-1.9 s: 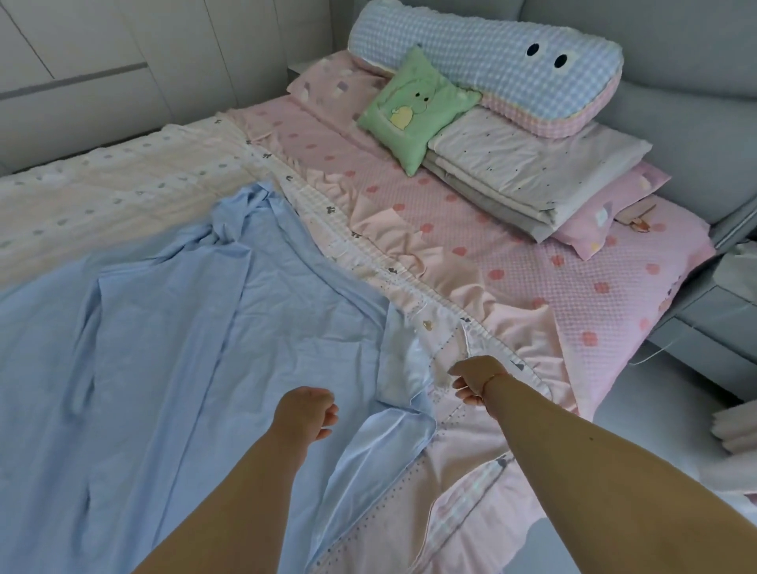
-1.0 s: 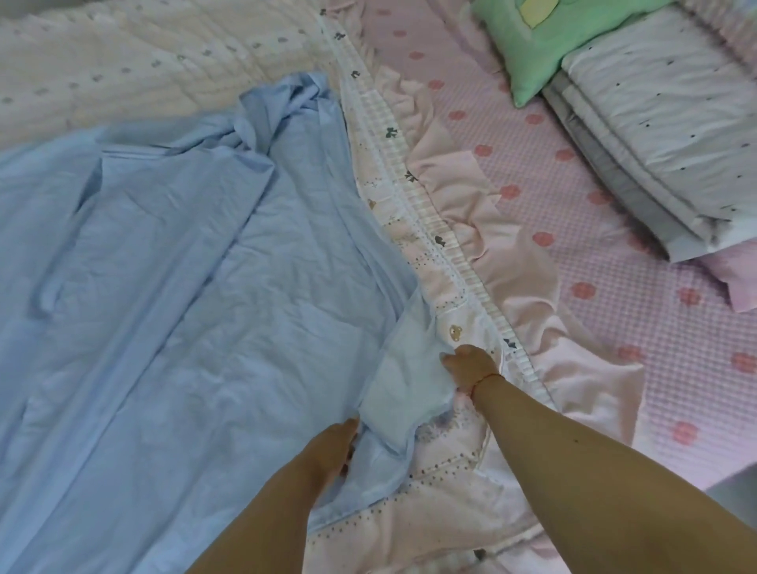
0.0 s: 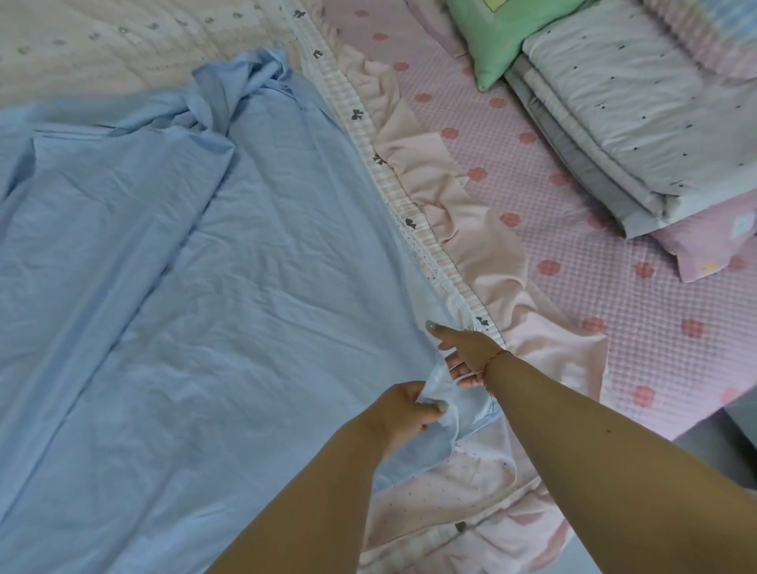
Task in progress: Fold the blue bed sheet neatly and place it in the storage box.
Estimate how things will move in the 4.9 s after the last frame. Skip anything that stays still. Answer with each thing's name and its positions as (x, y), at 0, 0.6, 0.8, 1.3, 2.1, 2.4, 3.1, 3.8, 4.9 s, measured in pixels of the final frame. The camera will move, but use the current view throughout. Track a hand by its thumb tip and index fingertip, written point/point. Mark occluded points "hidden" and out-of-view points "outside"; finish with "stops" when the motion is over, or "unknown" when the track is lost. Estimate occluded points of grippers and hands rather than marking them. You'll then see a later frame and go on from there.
light blue bed sheet: (160, 308) (139, 314) (133, 314) (133, 314) (121, 283) (110, 280) (104, 321) (121, 308) (158, 306)
left hand: (451, 408)/(452, 405) (350, 397)/(360, 378) (301, 383)/(305, 373) (120, 325)/(117, 323) (26, 300)/(22, 312) (104, 281)/(107, 277) (251, 370)/(259, 373) (347, 365)/(337, 354) (417, 321)/(430, 328)
right hand: (425, 327)/(436, 352) (410, 359)/(428, 353) (364, 333)/(387, 320) (215, 363)/(232, 320) (208, 358)/(231, 320) (212, 351)/(237, 320) (317, 279)/(323, 312) (364, 276)/(352, 299) (412, 279)/(422, 262)

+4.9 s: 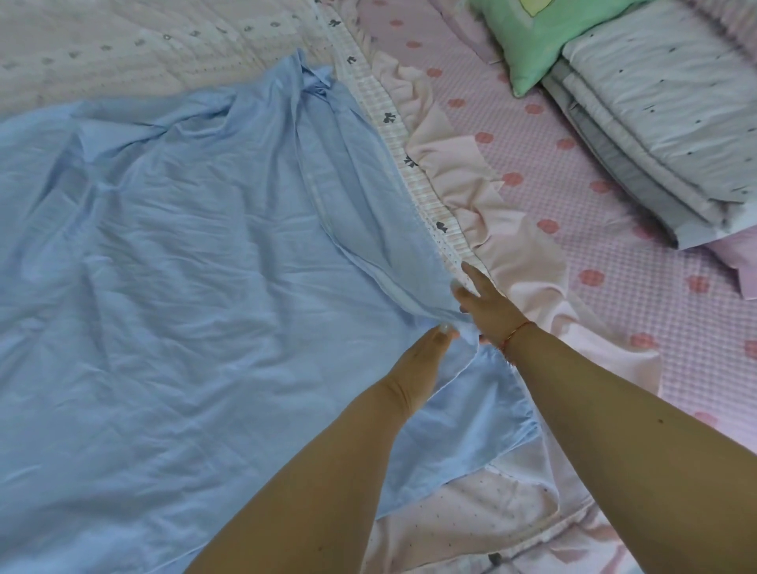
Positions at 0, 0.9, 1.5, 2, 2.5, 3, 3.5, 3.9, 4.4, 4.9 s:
light blue bed sheet: (183, 296) (178, 303) (172, 319) (169, 318) (177, 315) (168, 317) (190, 302) stops
left hand: (454, 324)/(466, 334) (416, 337)/(419, 351) (387, 401)/(373, 419) (409, 436)/(382, 454) (417, 449)/(422, 449) (317, 424)/(309, 413) (161, 523)/(145, 505) outside outside outside
right hand: (448, 280)/(457, 263) (473, 323)/(477, 337) (500, 323)/(492, 328) (515, 366)/(514, 375) (530, 407)/(538, 412) (528, 384)/(556, 380) (304, 425)/(320, 400) (172, 493)/(201, 472) outside outside

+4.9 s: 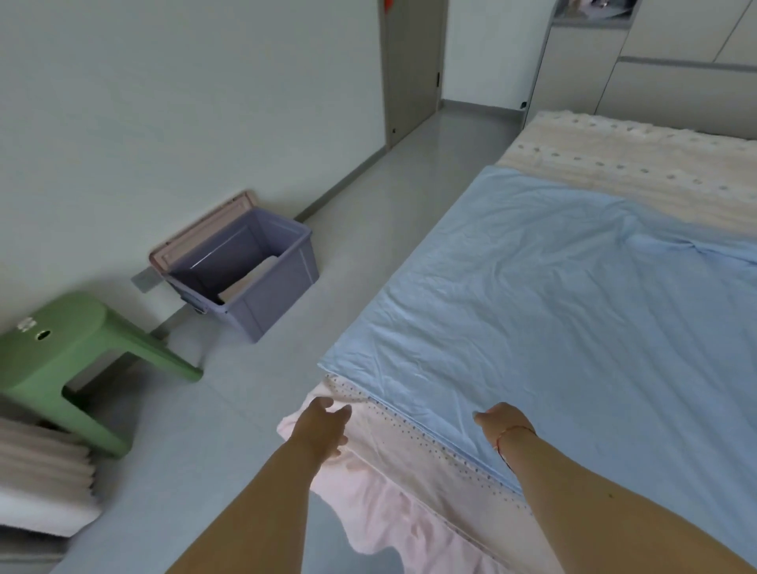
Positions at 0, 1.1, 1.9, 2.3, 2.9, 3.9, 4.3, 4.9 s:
light blue bed sheet: (591, 337) (591, 337) (573, 342) (560, 338) (538, 329) (543, 294) (560, 264) (568, 220)
left hand: (348, 407)/(337, 401) (309, 324)/(306, 325) (340, 346)/(337, 350) (342, 347)/(339, 356) (322, 362)/(315, 365) (359, 276)/(369, 271) (418, 209)/(423, 210) (475, 134)/(480, 142)
right hand: (476, 413)/(486, 433) (371, 366)/(369, 366) (374, 376)/(381, 399) (362, 370)/(363, 374) (361, 365)/(361, 373) (429, 326)/(455, 344) (502, 258)/(499, 245) (557, 157)/(552, 168)

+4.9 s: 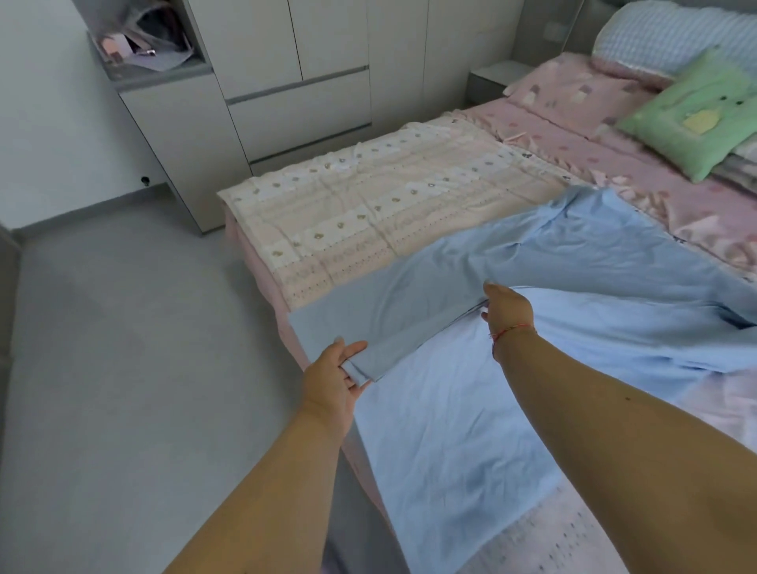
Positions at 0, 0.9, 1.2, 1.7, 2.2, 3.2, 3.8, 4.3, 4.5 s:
light blue bed sheet: (532, 331) (449, 275) (459, 274) (505, 288) (510, 282) (518, 246) (552, 256) (561, 253) (561, 254)
left hand: (345, 339)/(366, 343) (288, 274)/(301, 288) (336, 264)/(337, 270) (423, 262)/(426, 262) (471, 285)/(464, 286) (444, 245)/(440, 245) (512, 234)/(506, 239) (519, 235)/(516, 241) (516, 233)/(512, 243)
right hand: (489, 287)/(478, 297) (375, 246)/(382, 264) (404, 257)/(391, 271) (513, 270)/(510, 275) (515, 260)/(519, 286) (515, 223)/(519, 231) (541, 238)/(524, 258) (547, 235)/(533, 249) (593, 199)/(578, 216)

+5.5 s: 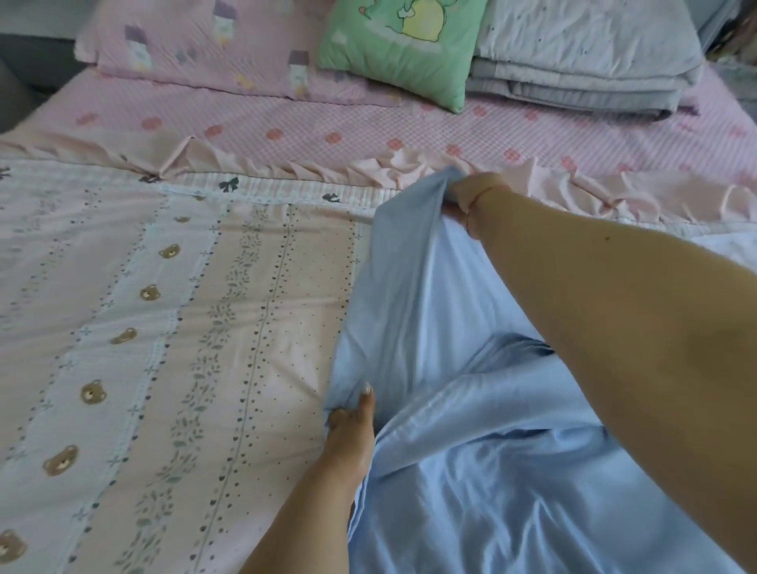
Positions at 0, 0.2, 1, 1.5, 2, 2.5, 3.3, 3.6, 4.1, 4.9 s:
light blue bed sheet: (508, 406) (505, 398) (512, 388) (532, 428) (532, 449) (517, 448) (502, 432) (498, 398) (462, 378) (473, 361)

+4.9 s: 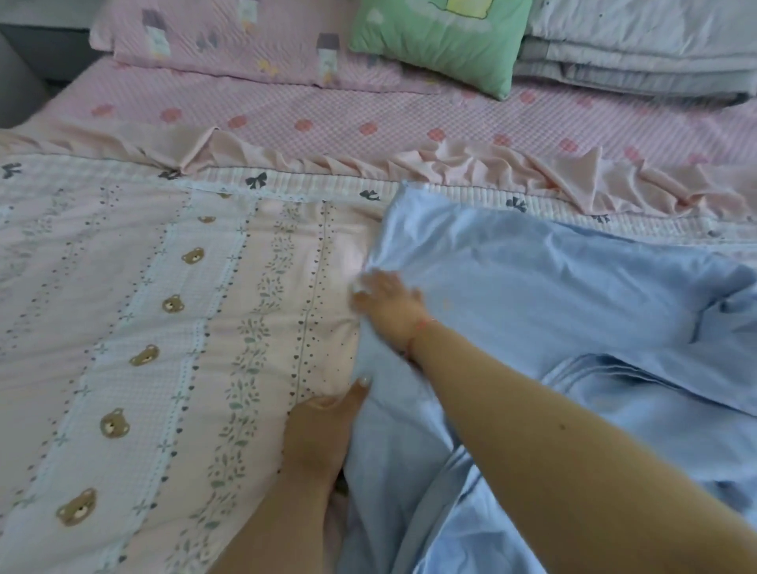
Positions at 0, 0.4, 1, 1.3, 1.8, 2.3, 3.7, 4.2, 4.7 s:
light blue bed sheet: (562, 396) (586, 432) (585, 422) (572, 398) (562, 418) (570, 484) outside outside outside
left hand: (368, 376)/(344, 425) (370, 375)/(362, 414) (366, 373)/(359, 414) (357, 383)/(350, 386) (365, 376)/(349, 418) (341, 408)/(350, 434) outside outside unknown
right hand: (358, 288)/(368, 275) (558, 322)/(565, 320) (515, 207)/(523, 251) (378, 273)/(378, 260) (386, 340)/(385, 313) (409, 427)/(400, 392) outside outside unknown

